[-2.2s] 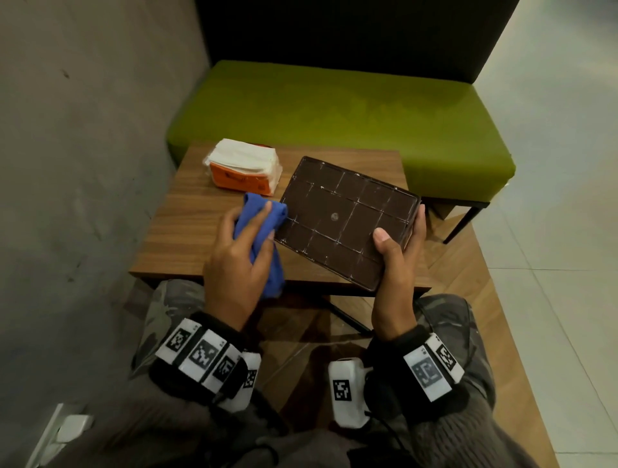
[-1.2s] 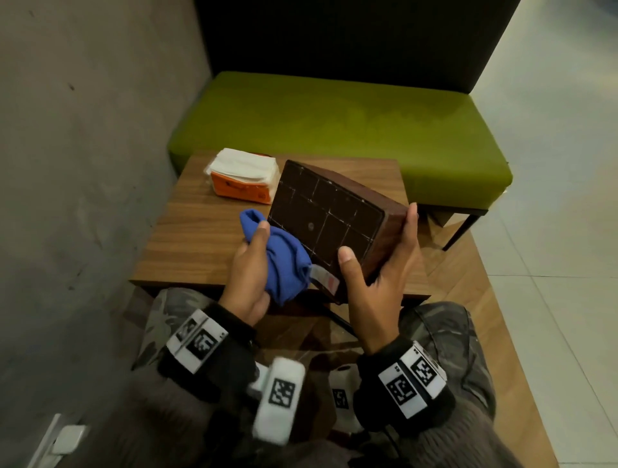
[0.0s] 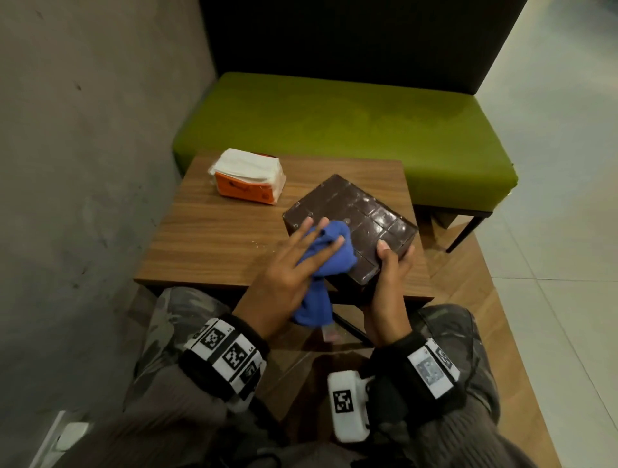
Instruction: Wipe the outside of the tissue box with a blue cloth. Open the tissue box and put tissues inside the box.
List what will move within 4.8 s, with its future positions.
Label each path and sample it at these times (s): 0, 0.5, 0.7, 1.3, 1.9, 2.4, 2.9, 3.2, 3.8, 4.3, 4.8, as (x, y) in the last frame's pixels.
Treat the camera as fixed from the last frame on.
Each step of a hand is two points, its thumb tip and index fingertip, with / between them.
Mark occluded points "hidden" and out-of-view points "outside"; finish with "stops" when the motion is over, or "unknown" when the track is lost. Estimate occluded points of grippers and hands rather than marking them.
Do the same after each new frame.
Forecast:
blue cloth: (323, 262) (264, 278) (265, 274) (261, 262) (226, 227) (217, 243) (228, 237) (226, 231) (242, 226) stops
brown tissue box body: (352, 241) (368, 251) (365, 247) (375, 241) (375, 241) (375, 241) (374, 237) (360, 248) (340, 256) (337, 259) (335, 260)
flat brown box lid: (351, 227) (371, 233) (369, 231) (372, 230) (372, 230) (372, 230) (376, 224) (362, 229) (342, 240) (337, 245) (335, 243)
left hand: (310, 264)/(334, 233) (264, 242)/(278, 231) (261, 246)/(273, 228) (266, 258)/(266, 224) (211, 203)/(221, 192) (209, 263)/(213, 249) (253, 258)/(251, 233) (245, 254)/(252, 230) (316, 274)/(337, 205) (319, 281)/(326, 214) (321, 281)/(326, 212)
right hand: (376, 240)/(406, 236) (396, 242)/(419, 250) (393, 240)/(403, 253) (279, 241)/(286, 233) (240, 214)/(245, 206) (246, 259)/(245, 253) (300, 228)/(312, 199) (350, 264)/(391, 212) (347, 278)/(364, 206) (352, 281)/(352, 214) (349, 283)/(331, 213)

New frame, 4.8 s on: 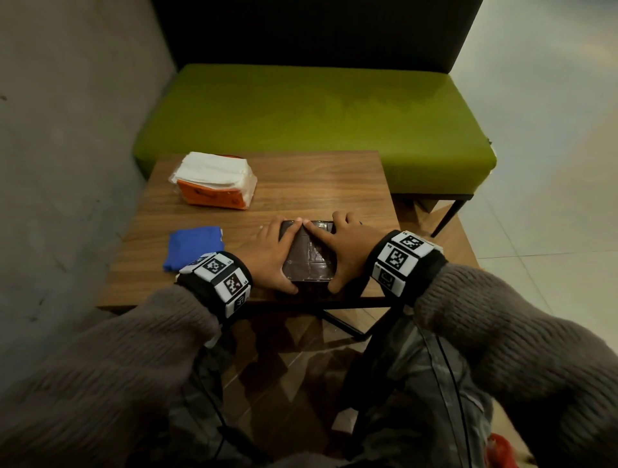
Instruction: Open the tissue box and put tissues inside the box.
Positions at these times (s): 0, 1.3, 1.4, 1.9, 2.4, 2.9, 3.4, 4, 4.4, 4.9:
brown tissue box body: (312, 268) (320, 258) (320, 258) (324, 248) (333, 229) (332, 226) (328, 221) (321, 217) (317, 217) (316, 215)
flat brown box lid: (310, 251) (313, 191) (293, 189) (307, 182) (317, 194) (314, 188) stops
stack of white tissues: (211, 170) (211, 170) (211, 170) (211, 170) (211, 170) (211, 170) (224, 171) stops
left hand: (300, 292)/(300, 216) (259, 180)/(260, 169) (248, 162)/(246, 152) (276, 167)/(268, 174) (285, 188)/(283, 192) (216, 167)/(218, 162) (218, 196)/(222, 177) (218, 191)/(222, 179) (219, 187)/(220, 178) (221, 181)/(217, 176)
right hand: (329, 291)/(305, 217) (338, 184)/(325, 171) (345, 186)/(349, 164) (321, 287)/(316, 278) (333, 263)/(333, 259) (332, 256)/(336, 252) (329, 249)/(332, 245) (321, 243)/(324, 238) stops

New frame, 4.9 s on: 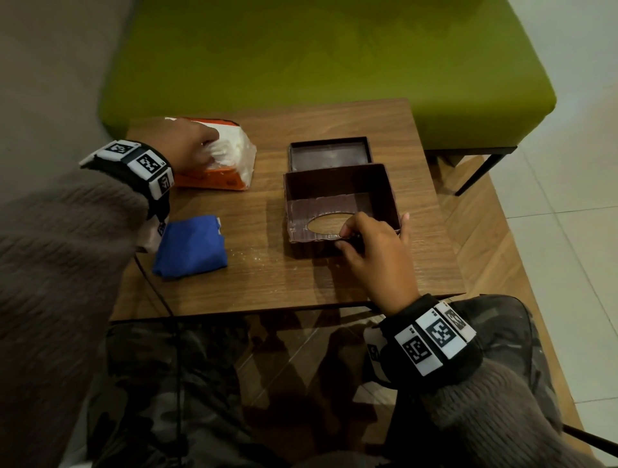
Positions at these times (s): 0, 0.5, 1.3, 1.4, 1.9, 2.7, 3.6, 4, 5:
brown tissue box body: (341, 207) (336, 221) (331, 216) stops
stack of white tissues: (214, 145) (150, 91) (306, 290) (307, 289) (302, 302) (310, 308) (315, 259) (346, 263) (333, 284)
left hand: (209, 157)/(203, 150) (153, 86)/(142, 79) (305, 239)/(300, 223) (298, 237)/(289, 220) (285, 232)/(286, 227) (277, 270)/(294, 245) (292, 251)/(292, 230) (307, 263)/(303, 238) (328, 287)/(322, 247)
right hand: (340, 239)/(345, 233) (336, 252)/(341, 247) (312, 231)/(310, 220) (318, 230)/(313, 220) (300, 238)/(295, 220) (333, 292)/(322, 248) (340, 253)/(326, 234) (359, 239)/(346, 220) (345, 239)/(338, 221)

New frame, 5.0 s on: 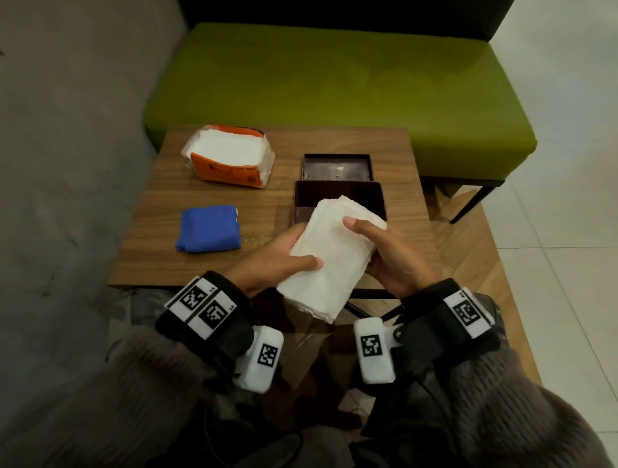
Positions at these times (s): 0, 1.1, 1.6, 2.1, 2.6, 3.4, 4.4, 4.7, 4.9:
stack of white tissues: (331, 257) (341, 205) (326, 196) stops
stack of white tissues: (228, 148) (228, 148) (228, 148) (242, 149) (244, 150) (244, 139) (218, 97) (202, 62) (182, 46)
left hand: (327, 259)/(325, 229) (316, 201)/(299, 197) (229, 154)/(236, 153) (234, 168)/(242, 153) (236, 163)/(238, 160) (231, 135)/(231, 128) (200, 81)/(191, 75) (186, 51)/(173, 42) (173, 24)/(149, 18)
right hand: (344, 218)/(340, 208) (367, 213)/(379, 199) (325, 239)/(330, 237) (326, 235)/(333, 245) (324, 235)/(334, 244) (324, 235)/(332, 244) (312, 224)/(318, 204) (311, 220)/(318, 201) (305, 218)/(312, 197)

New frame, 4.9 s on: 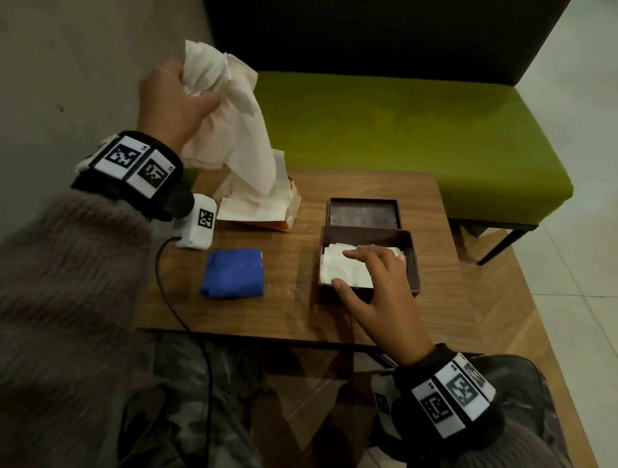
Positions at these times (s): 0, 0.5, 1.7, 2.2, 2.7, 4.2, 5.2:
stack of white tissues: (224, 108) (180, 92) (174, 131) (92, 155) (191, 232) (324, 334) (331, 359)
single white tissue: (270, 181) (270, 181) (253, 182) (238, 182) (255, 204) stops
left hand: (218, 90)/(196, 84) (170, 70)/(159, 62) (166, 107)/(163, 97) (81, 129)/(85, 126) (185, 213)/(194, 204) (317, 294)/(315, 273) (341, 335)/(337, 309)
right hand: (336, 278)/(342, 253) (330, 277)/(340, 250) (267, 184)/(272, 158) (256, 196)/(262, 193) (266, 200)/(262, 221) (346, 303)/(345, 274) (354, 316)/(354, 306)

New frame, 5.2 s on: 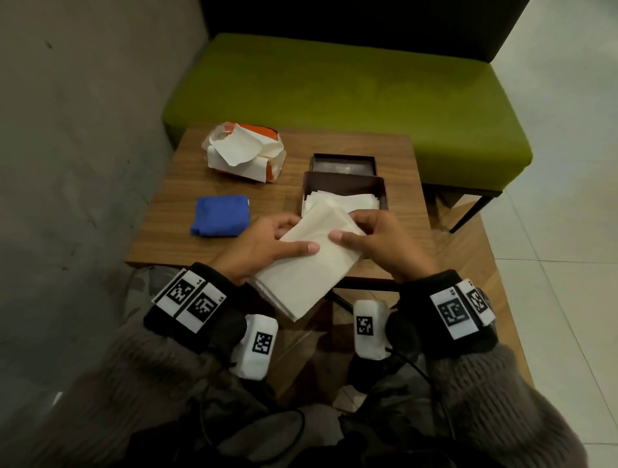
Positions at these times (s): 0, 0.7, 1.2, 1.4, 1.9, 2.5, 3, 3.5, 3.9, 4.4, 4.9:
stack of white tissues: (309, 258) (317, 248) (339, 187) (349, 171) (346, 185) (325, 162) stops
single white tissue: (240, 146) (240, 146) (240, 146) (240, 146) (240, 146) (240, 146) (251, 142) (254, 141) (233, 83) (286, 168) (310, 171)
left hand: (318, 244)/(315, 227) (297, 227)/(289, 217) (306, 188)/(298, 177) (316, 167)/(311, 165) (323, 186)/(323, 172) (294, 169)/(298, 166) (245, 140)/(265, 131) (258, 129)/(258, 130) (225, 79)/(225, 67) (269, 150)/(271, 148) (228, 158)/(219, 161)
right hand: (329, 231)/(330, 225) (335, 234)/(340, 216) (366, 193)/(372, 183) (383, 177)/(383, 176) (372, 202)/(385, 180) (325, 227)/(342, 207) (320, 211)/(328, 196) (325, 208)/(331, 194) (308, 187)/(320, 164) (297, 165)/(300, 158) (317, 168)/(321, 164)

